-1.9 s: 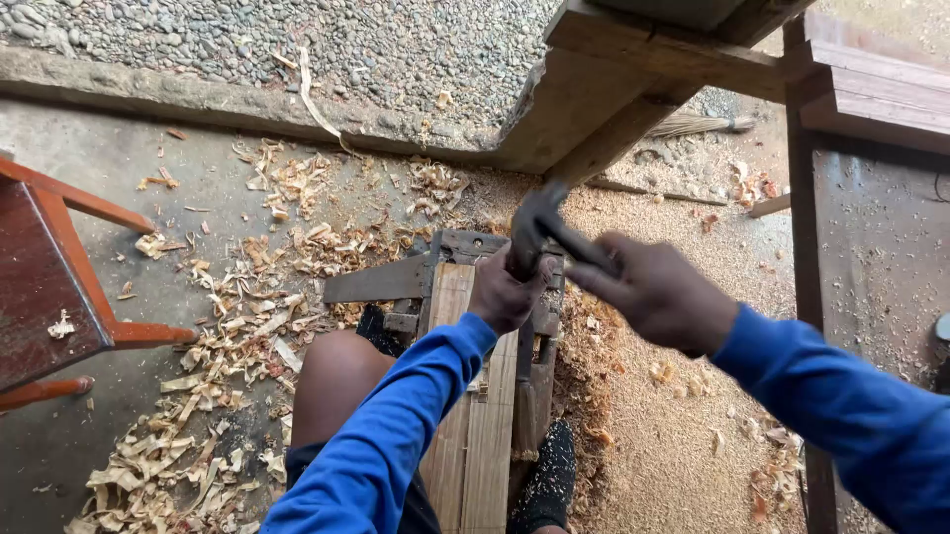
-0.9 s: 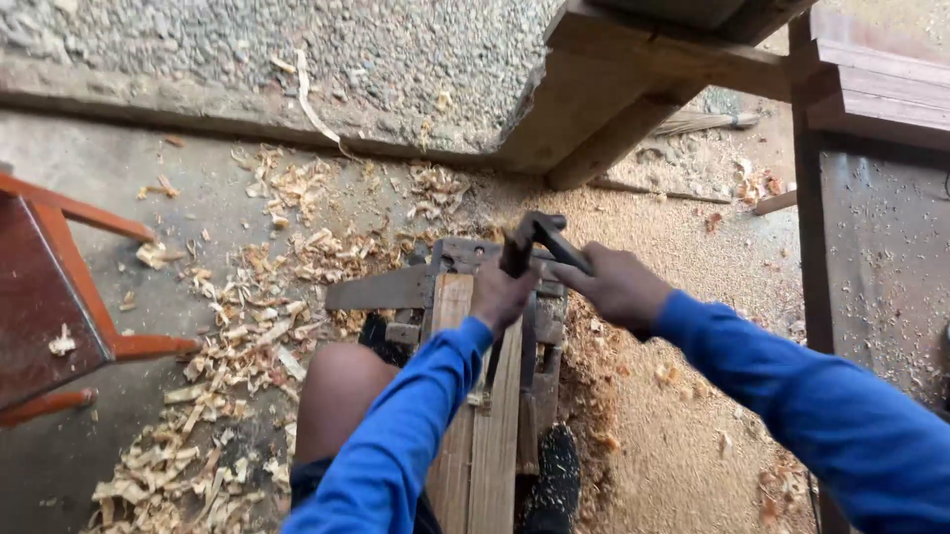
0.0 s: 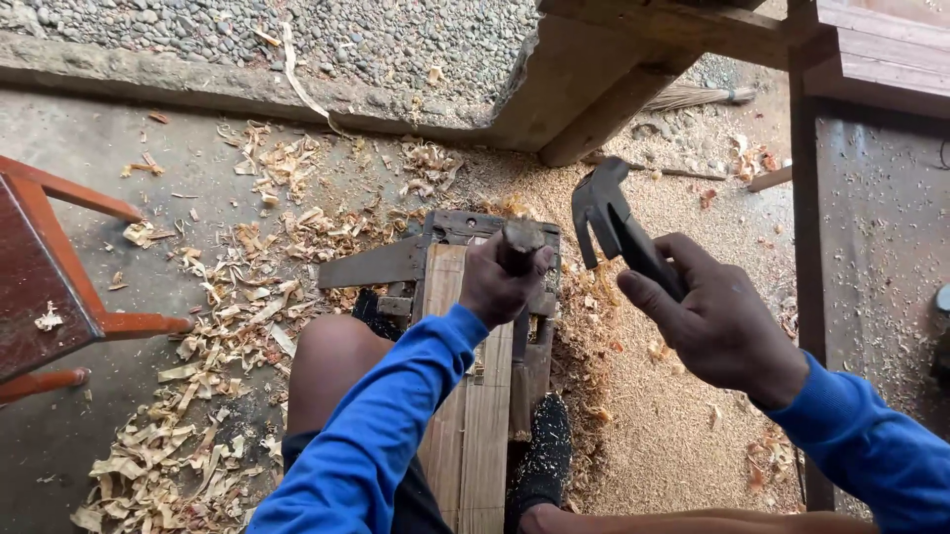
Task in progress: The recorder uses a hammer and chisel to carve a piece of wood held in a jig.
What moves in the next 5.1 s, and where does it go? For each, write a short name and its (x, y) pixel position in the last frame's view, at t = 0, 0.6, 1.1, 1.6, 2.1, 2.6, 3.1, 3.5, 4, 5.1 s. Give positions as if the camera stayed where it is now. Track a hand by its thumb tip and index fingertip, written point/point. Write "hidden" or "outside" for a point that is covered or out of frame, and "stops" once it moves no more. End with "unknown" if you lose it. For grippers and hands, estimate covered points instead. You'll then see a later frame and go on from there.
black claw hammer: (635, 249) (554, 259) (528, 234) (543, 219) (553, 217) (681, 201) (636, 240) (633, 239) (647, 229) (557, 232)
wooden-handled chisel: (512, 261) (498, 284) (490, 263) (505, 242) (503, 227) (520, 259) (514, 253) (513, 258) (506, 260) (502, 261)
left hand: (551, 252)/(542, 247) (533, 267)/(522, 265) (525, 247)/(502, 225) (539, 234)/(526, 240) (532, 218)/(524, 233) (563, 257)/(538, 265) (550, 245)/(542, 245) (552, 252)/(545, 252) (543, 250)/(535, 254) (537, 254)/(528, 250)
right hand: (621, 279)/(643, 273) (559, 297)/(589, 279) (525, 260)/(552, 254) (536, 242)/(564, 233) (549, 241)/(570, 233) (666, 228)/(678, 248) (623, 268)/(636, 275) (622, 265)/(630, 264) (627, 254)/(640, 259) (561, 266)/(594, 259)

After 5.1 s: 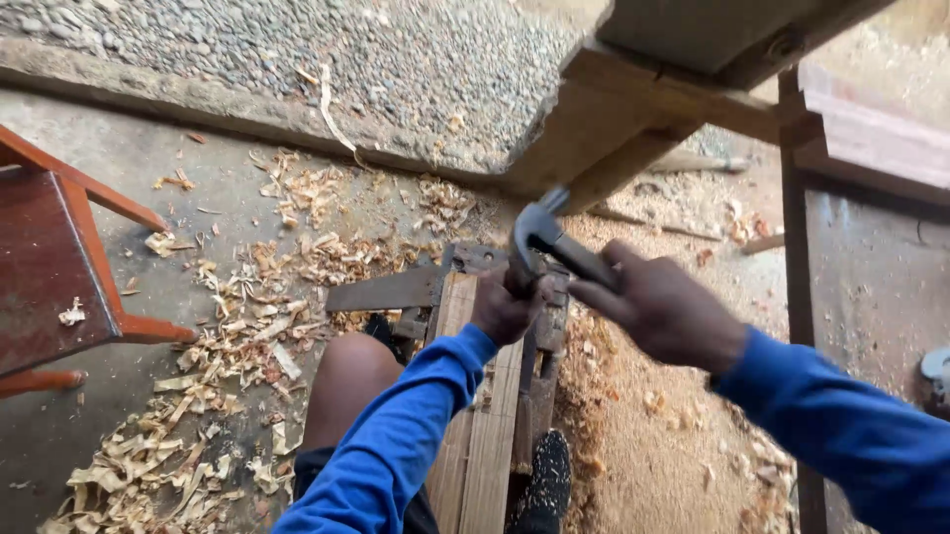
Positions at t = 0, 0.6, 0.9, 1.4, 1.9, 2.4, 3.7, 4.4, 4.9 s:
black claw hammer: (572, 258) (640, 120) (564, 223) (686, 223) (631, 251) (670, 195) (698, 70) (732, 268) (705, 282)
wooden-handled chisel: (515, 283) (517, 252) (520, 246) (541, 295) (529, 260) (526, 264) (516, 246) (528, 287) (536, 277)
left hand: (549, 279)/(540, 275) (547, 254)/(534, 253) (550, 242)/(536, 249) (557, 291)/(548, 305) (565, 257)/(558, 253) (561, 258)/(553, 257) (545, 240)/(532, 257) (568, 283)/(557, 286) (573, 271)/(561, 276)
right hand: (575, 291)/(605, 286) (638, 161)/(645, 165) (552, 246)/(577, 263) (668, 247)/(676, 267) (620, 277)/(630, 284) (672, 239)/(664, 244) (593, 199)/(601, 202) (721, 300)/(723, 317) (694, 315)/(707, 321)

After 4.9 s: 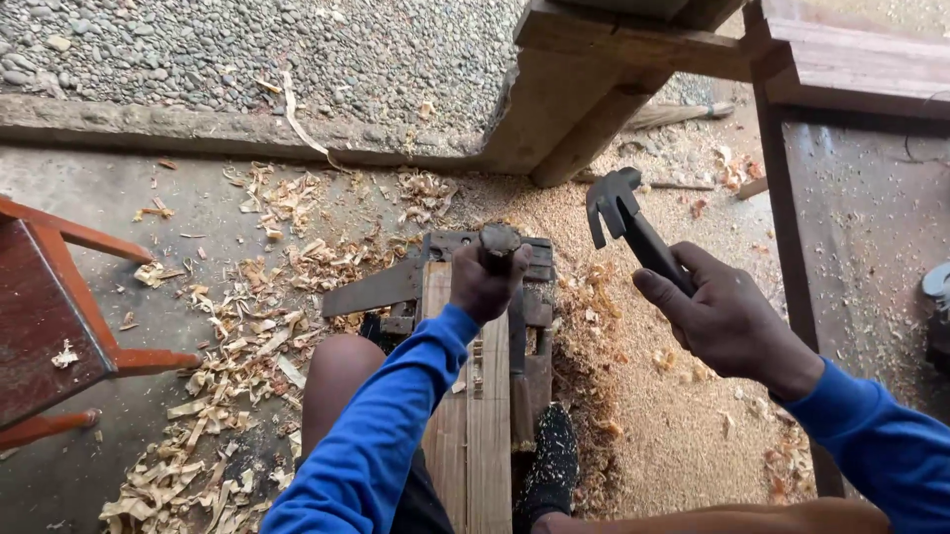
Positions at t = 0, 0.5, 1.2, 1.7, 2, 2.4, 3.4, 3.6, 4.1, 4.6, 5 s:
black claw hammer: (646, 245) (630, 240) (539, 236) (526, 209) outside (596, 224) (608, 232) (643, 138) (602, 87) (613, 65) (540, 251)
wooden-handled chisel: (494, 261) (491, 257) (484, 260) (479, 242) (485, 236) (552, 435) (479, 257) (468, 269) (467, 260) (478, 237) (472, 237)
left hand: (528, 251)/(518, 257) (524, 247)/(516, 256) (516, 247)/(505, 240) (509, 234)/(497, 245) (512, 230)/(501, 247) (560, 439)/(565, 430) (513, 246)/(504, 250) (502, 255)/(494, 264) (499, 246)/(490, 250) (508, 231)/(496, 237) (496, 226)/(489, 237)
right hand: (636, 278)/(655, 283) (621, 277)/(645, 284) (545, 256)/(573, 256) (528, 228)/(559, 226) (581, 186)/(597, 184) (588, 253)/(624, 271) (605, 273)/(622, 279) (624, 203)/(628, 182) (601, 156)/(600, 154) (608, 133)/(618, 115) (537, 281)/(568, 288)

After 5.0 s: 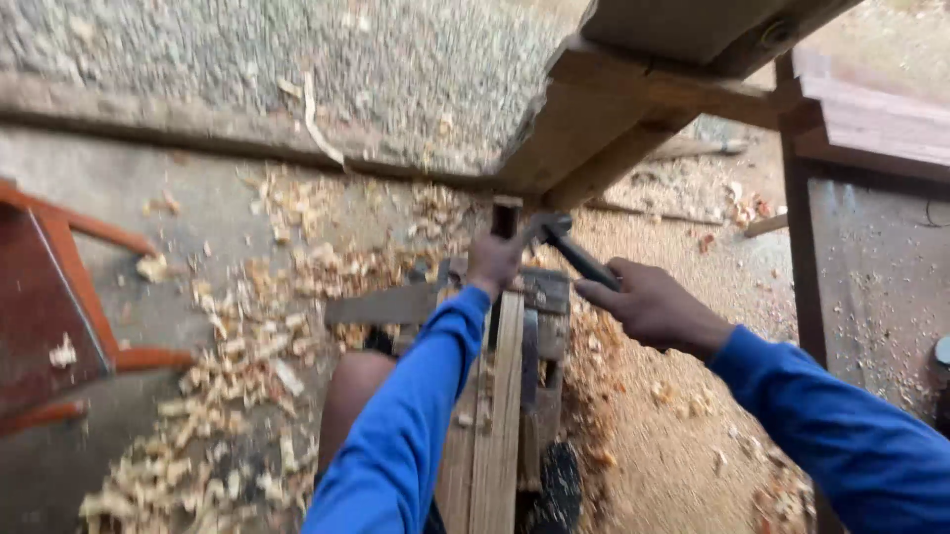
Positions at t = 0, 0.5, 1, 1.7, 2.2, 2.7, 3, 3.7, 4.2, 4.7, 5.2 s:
black claw hammer: (579, 260) (734, 177) (581, 210) (675, 261) (650, 262) (646, 251) (850, 158) (553, 213) (556, 222) (737, 267) (698, 288)
wooden-handled chisel: (502, 237) (529, 255) (510, 233) (509, 259) (519, 262) (516, 261) (515, 258) (508, 229) (507, 238) (511, 274) (514, 269)
left hand: (527, 228)/(519, 238) (558, 257)/(545, 251) (539, 235)/(529, 247) (548, 247)/(538, 248) (557, 253)/(548, 257) (553, 253)/(544, 257) (550, 248)/(540, 246) (538, 229)/(525, 241) (538, 237)/(527, 249) (545, 269)/(539, 266) (547, 263)/(537, 266)
right hand: (575, 290)/(604, 298) (717, 210)/(711, 227) (587, 243)/(618, 251) (673, 292)/(675, 310) (650, 300)/(650, 312) (649, 297)/(646, 301) (862, 123)/(820, 117) (554, 240)/(573, 238) (552, 248)/(577, 263) (734, 314)/(732, 334) (694, 329)/(695, 333)

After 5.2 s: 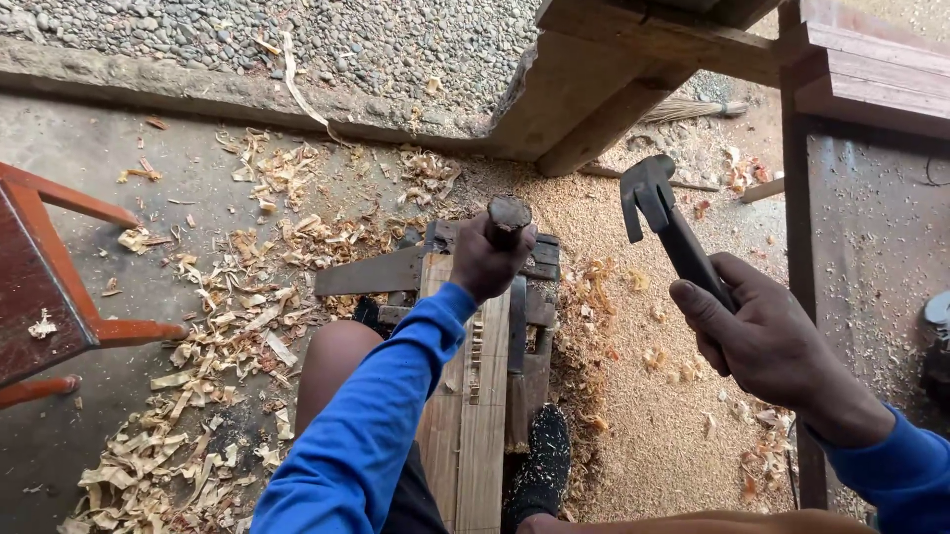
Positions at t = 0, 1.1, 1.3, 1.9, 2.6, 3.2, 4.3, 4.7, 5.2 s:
black claw hammer: (683, 249) (564, 153) outside (581, 71) (744, 449) (648, 450) (552, 183) (551, 177) (695, 482)
wooden-handled chisel: (500, 237) (490, 215) (492, 207) (492, 201) (499, 267) (509, 240) (500, 211) (508, 203) (511, 302)
left hand: (534, 230)/(524, 234) (524, 211)/(510, 220) (523, 206)/(508, 219) (521, 200)/(508, 214) (542, 254)/(528, 260) (548, 231)/(535, 242) (529, 208)/(519, 214) (537, 202)/(526, 217) (561, 303)/(539, 296)
right hand: (677, 289)/(679, 296) (579, 213)/(604, 232) (639, 115)/(644, 128) (587, 152)/(588, 152) (698, 475)/(689, 462) (625, 469)/(613, 457) (537, 205)/(561, 221) (573, 196)/(574, 201) (668, 503)/(661, 506)

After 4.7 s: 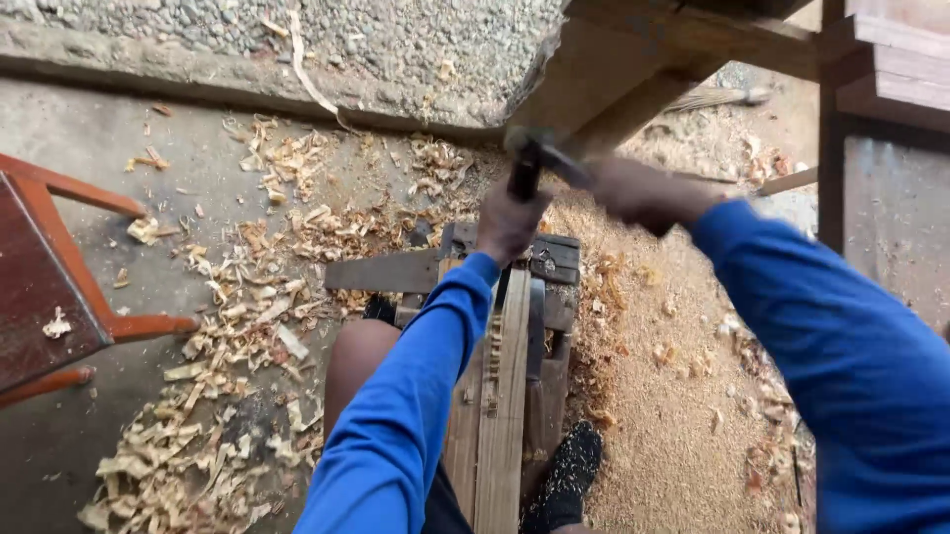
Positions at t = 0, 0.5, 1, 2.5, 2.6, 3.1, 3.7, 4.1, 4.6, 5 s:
black claw hammer: (564, 166) (702, 474) (652, 499) (653, 497) (653, 494) (644, 493) (641, 489) (654, 486) (624, 304) (710, 177)
wooden-handled chisel: (520, 193) (525, 295) (521, 323) (537, 308) (537, 310) (520, 319) (476, 321) (518, 309) (547, 284) (539, 271)
left hand: (550, 191)/(538, 207) (576, 296)/(553, 289) (515, 336)/(518, 324) (581, 298)/(562, 311) (584, 301)/(564, 311) (564, 306)/(551, 315) (512, 299)/(502, 312) (555, 291)/(542, 304) (591, 287)/(569, 292) (581, 264)/(565, 274)
right hand: (587, 186)/(588, 191) (675, 494)/(667, 496) (642, 510)/(623, 525) (643, 506)/(623, 522) (642, 505)/(624, 522) (634, 504)/(614, 519) (629, 505)/(612, 518) (640, 518)/(634, 522) (626, 310)/(638, 313) (648, 234)/(661, 223)

